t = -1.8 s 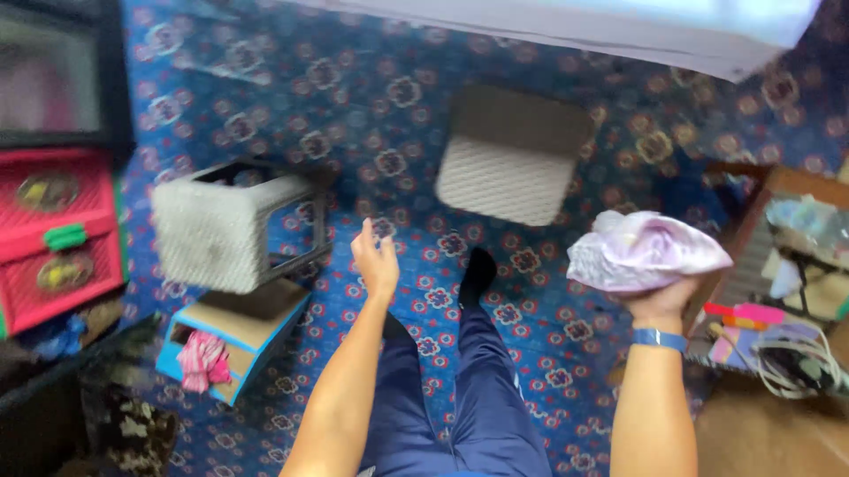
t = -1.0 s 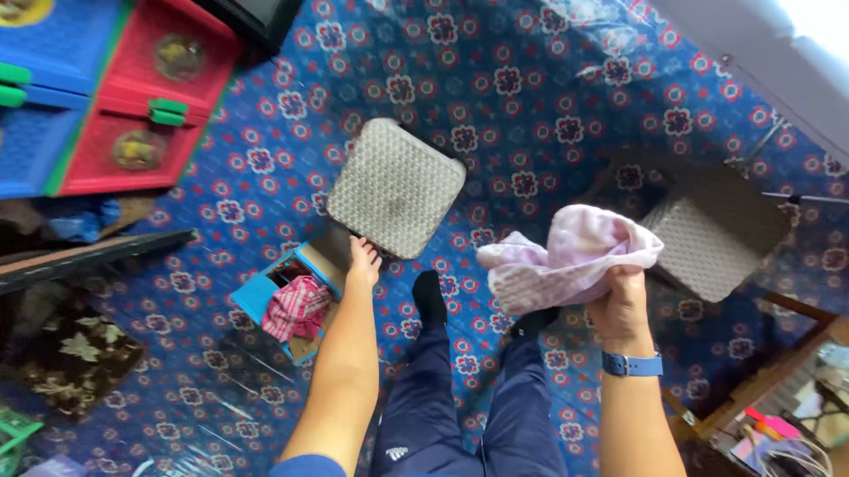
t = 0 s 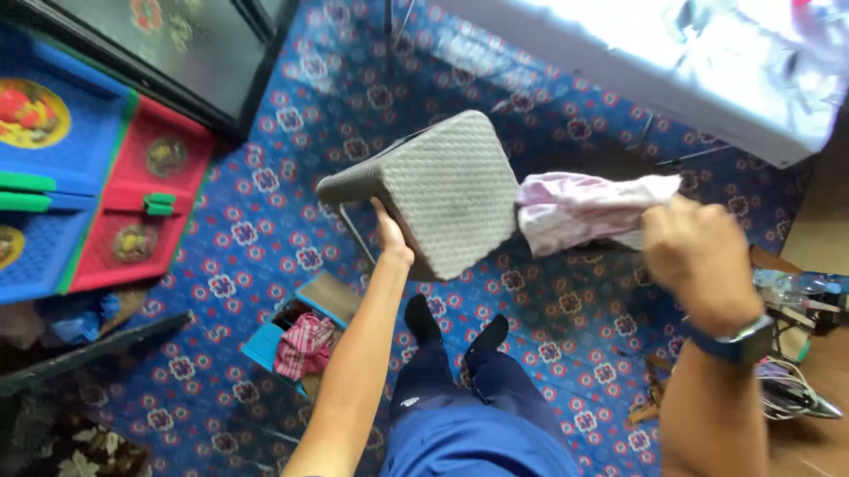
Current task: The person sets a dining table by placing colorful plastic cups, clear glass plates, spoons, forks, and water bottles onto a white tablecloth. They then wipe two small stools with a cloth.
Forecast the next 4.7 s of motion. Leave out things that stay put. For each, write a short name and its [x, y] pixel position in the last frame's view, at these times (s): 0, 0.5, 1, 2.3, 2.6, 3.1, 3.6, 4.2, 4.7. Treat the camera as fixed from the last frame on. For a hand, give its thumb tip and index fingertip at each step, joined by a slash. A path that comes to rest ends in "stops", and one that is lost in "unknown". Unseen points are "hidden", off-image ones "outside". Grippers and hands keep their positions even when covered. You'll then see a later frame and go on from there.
gray woven-pattern plastic stool: [431, 196] [529, 172] [628, 181] [571, 341] [604, 345] [659, 285] [785, 293] [778, 309] [826, 265]
lilac striped cloth: [590, 209] [749, 172] [766, 196] outside outside [787, 359] outside outside outside
left hand: [371, 200]/[400, 194] [465, 123]/[499, 130] [579, 132]/[607, 134] [519, 274]/[539, 268] [552, 301]/[572, 306] [628, 275]/[634, 300] [737, 241]/[719, 263] [700, 241]/[685, 218] [673, 185]/[734, 158]
right hand: [651, 229]/[642, 218] outside [736, 223]/[840, 128] outside outside [754, 354]/[767, 334] outside outside outside

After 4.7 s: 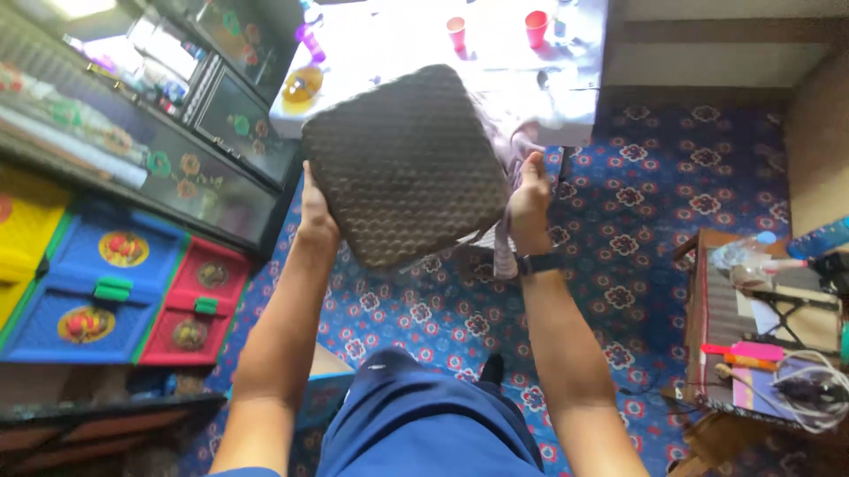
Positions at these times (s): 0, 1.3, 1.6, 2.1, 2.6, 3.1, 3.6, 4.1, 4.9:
gray woven-pattern plastic stool: [405, 170] [481, 262] [498, 236] [453, 211] [352, 162] [296, 144] [278, 150] [295, 219] [337, 182]
lilac striped cloth: [515, 172] [589, 292] [590, 261] [544, 183] [439, 164] [375, 137] [374, 208] [373, 225] [445, 216]
left hand: [305, 154]/[341, 137] [404, 246]/[440, 238] [446, 234]/[477, 230] [430, 209]/[441, 245] [360, 176]/[369, 208] [263, 173]/[286, 162] [250, 211]/[261, 195] [271, 263]/[287, 247] [325, 224]/[338, 212]
right hand: [536, 154]/[522, 139] [600, 259]/[588, 254] [578, 249]/[574, 241] [506, 172]/[507, 160] [423, 158]/[424, 150] [375, 145]/[371, 112] [345, 207]/[347, 206] [370, 207]/[372, 210] [449, 214]/[457, 213]

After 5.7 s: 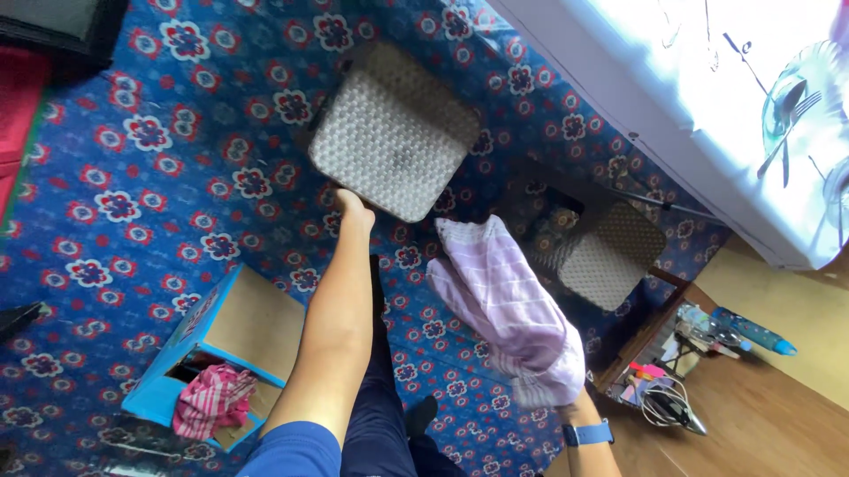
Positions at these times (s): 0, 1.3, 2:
gray woven-pattern plastic stool: [394, 133] outside outside
lilac striped cloth: [511, 311] [267, 420] outside
left hand: [333, 178]/[355, 165] outside [317, 448]/[320, 425]
right hand: [530, 347]/[528, 327] outside outside

